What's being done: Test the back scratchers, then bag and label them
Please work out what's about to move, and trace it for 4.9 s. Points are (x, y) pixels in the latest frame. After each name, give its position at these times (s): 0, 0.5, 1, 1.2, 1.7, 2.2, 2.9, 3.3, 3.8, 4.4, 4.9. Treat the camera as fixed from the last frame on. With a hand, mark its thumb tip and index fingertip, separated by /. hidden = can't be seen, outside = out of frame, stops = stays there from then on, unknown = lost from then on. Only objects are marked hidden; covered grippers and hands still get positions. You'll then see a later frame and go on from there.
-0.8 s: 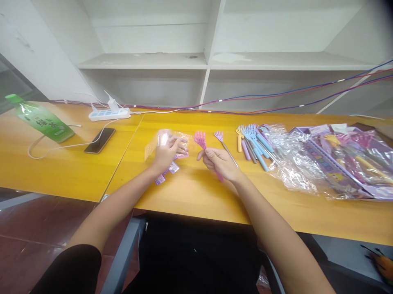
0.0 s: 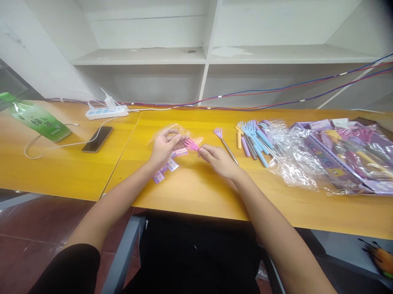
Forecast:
pink back scratcher: (208, 154) (210, 153) (208, 154) (198, 145) (191, 141) (184, 143) (172, 138) (173, 136) (167, 134) (172, 133) (179, 134)
clear plastic bag: (172, 139) (178, 140) (181, 142) (175, 134) (170, 132) (165, 130) (160, 133) (169, 133) (164, 132) (168, 129) (176, 130)
left hand: (184, 135)/(178, 134) (188, 139)/(185, 137) (192, 146)/(188, 140) (184, 136)/(179, 133) (187, 142)/(181, 139) (195, 152)/(190, 145) (190, 146)/(184, 140) (198, 160)/(194, 154) (189, 143)/(190, 149) (194, 148)/(190, 151) (196, 152)/(195, 157)
right hand: (199, 149)/(201, 158) (201, 147)/(200, 156) (197, 148)/(201, 153) (200, 149)/(205, 154) (199, 147)/(201, 150) (195, 150)/(201, 151) (199, 150)/(199, 147) (195, 155)/(195, 155) (198, 154)/(197, 155) (196, 156)/(195, 156) (195, 159)/(194, 158)

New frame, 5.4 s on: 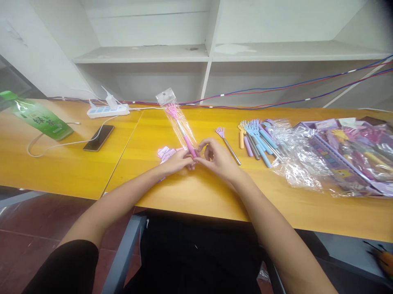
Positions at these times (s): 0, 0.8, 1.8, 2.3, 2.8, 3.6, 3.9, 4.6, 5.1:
pink back scratcher: (184, 133) (184, 133) (186, 135) (186, 137) (187, 137) (200, 177) (200, 181) stops
clear plastic bag: (179, 126) (180, 125) (184, 126) (184, 130) (185, 131) (200, 171) (200, 175) (200, 178) (199, 179)
left hand: (197, 162)/(198, 158) (197, 160)/(197, 162) (194, 161)/(197, 163) (193, 161)/(195, 163) (191, 162)/(194, 166) (191, 147)/(190, 139) (189, 145)/(190, 139) stops
right hand: (195, 159)/(198, 150) (195, 156)/(199, 165) (195, 158)/(202, 166) (194, 159)/(196, 168) (194, 158)/(197, 167) (194, 158)/(191, 151) (191, 164)/(187, 156) stops

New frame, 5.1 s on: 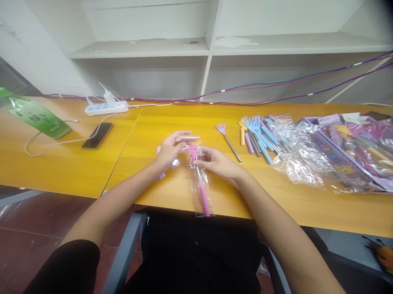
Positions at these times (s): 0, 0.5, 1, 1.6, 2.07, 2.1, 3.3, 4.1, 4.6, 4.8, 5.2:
pink back scratcher: (200, 180) (200, 179) (200, 179) (201, 183) (201, 183) (202, 184) (195, 181) (194, 184) (199, 191) (200, 194) (200, 195)
clear plastic bag: (200, 176) (200, 174) (200, 175) (199, 180) (200, 181) (200, 181) (194, 176) (194, 179) (198, 187) stops
small pink label: (184, 150) (184, 150) (184, 150) (184, 150) (184, 150) (184, 150) hidden (191, 149) (207, 134) (204, 136) (203, 137)
left hand: (187, 145)/(191, 134) (189, 142)/(193, 136) (188, 138)/(191, 136) (181, 134)/(181, 134) (180, 135)/(181, 136) (180, 135)/(181, 137) (184, 140)/(185, 127) (184, 141)/(188, 133) (186, 141)/(195, 138) stops
right hand: (192, 163)/(187, 153) (192, 161)/(187, 152) (192, 161)/(186, 151) (190, 167)/(184, 159) (191, 167)/(186, 147) (191, 167)/(185, 147) (189, 155)/(181, 148) (199, 148)/(198, 149) (209, 136)/(215, 134) (206, 139)/(212, 135) (207, 139)/(209, 138)

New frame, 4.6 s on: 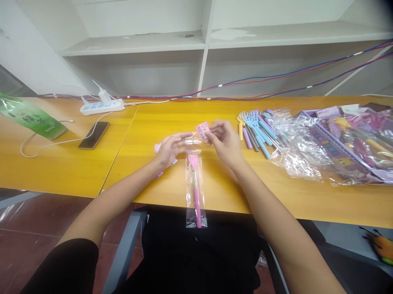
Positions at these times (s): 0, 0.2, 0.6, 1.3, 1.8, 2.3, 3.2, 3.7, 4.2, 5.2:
small pink label: (203, 131) (200, 133) (200, 134) (196, 139) (197, 139) (196, 142) (194, 148) (195, 149) (196, 146) (193, 146)
left hand: (182, 138)/(192, 135) (183, 139)/(194, 135) (182, 138)/(193, 135) (182, 137)/(194, 136) (185, 140)/(195, 136) (185, 140)/(196, 138) (186, 142)/(196, 136) (192, 144)/(195, 131) (194, 147)/(196, 139) (195, 146)/(192, 145)
right hand: (206, 132)/(212, 130) (203, 135)/(209, 131) (203, 135)/(206, 134) (202, 138)/(202, 138) (203, 138)/(205, 138) (203, 140)/(201, 140) (201, 144)/(196, 145) (197, 143)/(198, 134) (199, 142)/(196, 142) (199, 147)/(196, 148)

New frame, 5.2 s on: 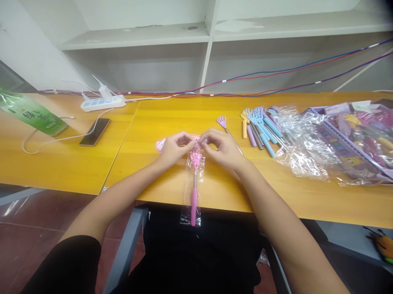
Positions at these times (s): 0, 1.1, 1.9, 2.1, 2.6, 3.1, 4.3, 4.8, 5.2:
pink back scratcher: (195, 187) (191, 184) (196, 179) (194, 171) (292, 161) hidden outside stops
clear plastic bag: (193, 183) (190, 180) (195, 174) (193, 166) (291, 154) hidden outside stops
small pink label: (196, 143) (193, 141) (194, 139) (188, 134) (288, 122) hidden hidden hidden hidden
purple handle grip: (251, 137) (251, 137) (251, 137) (251, 137) (251, 137) (251, 137) (237, 133) (198, 144) (196, 147)
left hand: (197, 143)/(194, 142) (196, 142)/(183, 142) (189, 138)/(181, 138) (184, 133)/(182, 131) (188, 139)/(195, 136) (186, 145)/(191, 147) (190, 147)/(193, 145) (197, 148)/(201, 146) (197, 149)/(200, 148)
right hand: (202, 145)/(199, 145) (193, 142)/(203, 148) (204, 137)/(203, 141) (194, 154)/(204, 159) (283, 148)/(283, 151) outside/(374, 86) (234, 132)/(236, 135) (204, 145)/(204, 146) (228, 136)/(233, 138)

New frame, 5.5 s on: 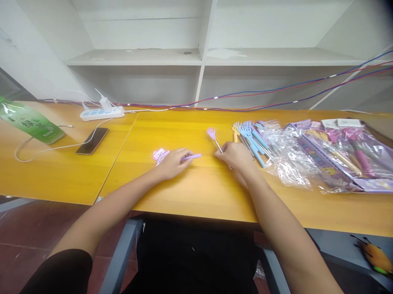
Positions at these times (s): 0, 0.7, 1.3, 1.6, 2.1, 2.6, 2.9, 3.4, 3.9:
purple handle grip: (192, 158) (190, 156) (187, 153) (186, 153) (186, 154) (186, 151) (179, 152) stops
purple-headed metal back scratcher: (220, 149) (224, 140) (220, 140) (219, 140) (221, 140) (221, 139) (216, 142) (212, 146) (211, 147)
left hand: (191, 160)/(194, 159) (187, 160)/(192, 157) (190, 153)/(193, 152) (189, 153)/(193, 152) (189, 154)/(193, 153) (189, 151)/(192, 148) (181, 146)/(183, 150) (179, 149)/(183, 152) (178, 150)/(183, 153)
right hand: (218, 152)/(223, 154) (224, 133)/(220, 139) (223, 135)/(217, 141) (220, 136)/(214, 142) (219, 138)/(211, 144) (235, 126)/(236, 132) (229, 131)/(230, 139) (224, 135)/(226, 143) (220, 138)/(223, 145)

